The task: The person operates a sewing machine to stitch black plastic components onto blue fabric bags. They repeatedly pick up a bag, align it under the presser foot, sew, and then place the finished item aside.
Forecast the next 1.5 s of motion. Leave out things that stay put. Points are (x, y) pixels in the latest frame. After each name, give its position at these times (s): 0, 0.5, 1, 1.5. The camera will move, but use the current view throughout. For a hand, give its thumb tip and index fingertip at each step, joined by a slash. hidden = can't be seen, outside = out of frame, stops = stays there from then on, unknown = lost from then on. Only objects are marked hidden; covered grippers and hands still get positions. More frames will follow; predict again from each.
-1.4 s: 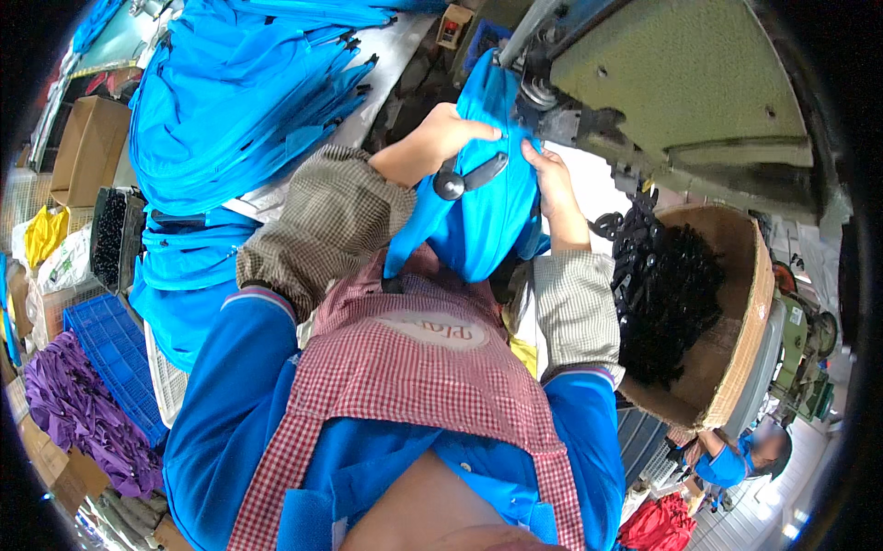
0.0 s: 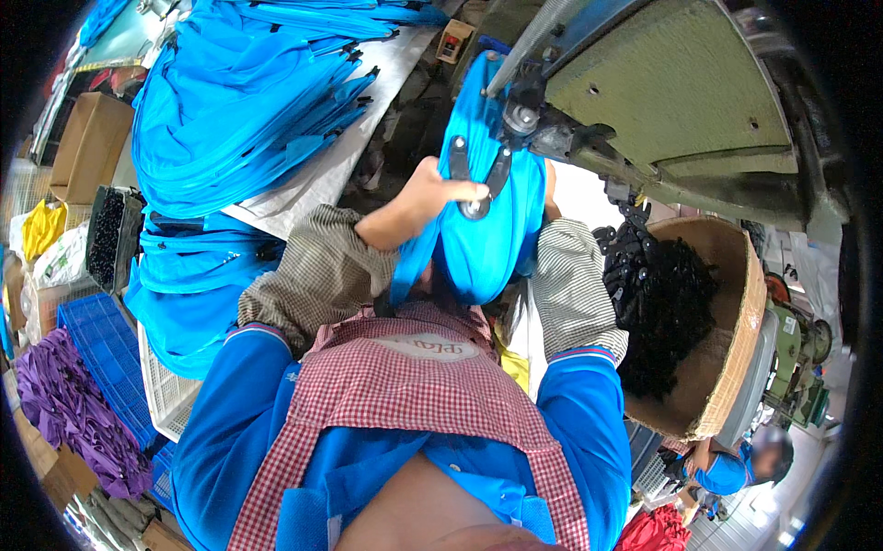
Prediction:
blue fabric bag with black plastic hinge: (486, 186) (426, 215) (432, 244) (445, 274)
left hand: (477, 201)/(481, 185) (444, 267)/(436, 222) (445, 285)/(441, 250) (448, 326)/(451, 306)
right hand: (511, 162)/(514, 156) (512, 141)/(504, 152) (495, 198)/(498, 209) (496, 242)/(504, 252)

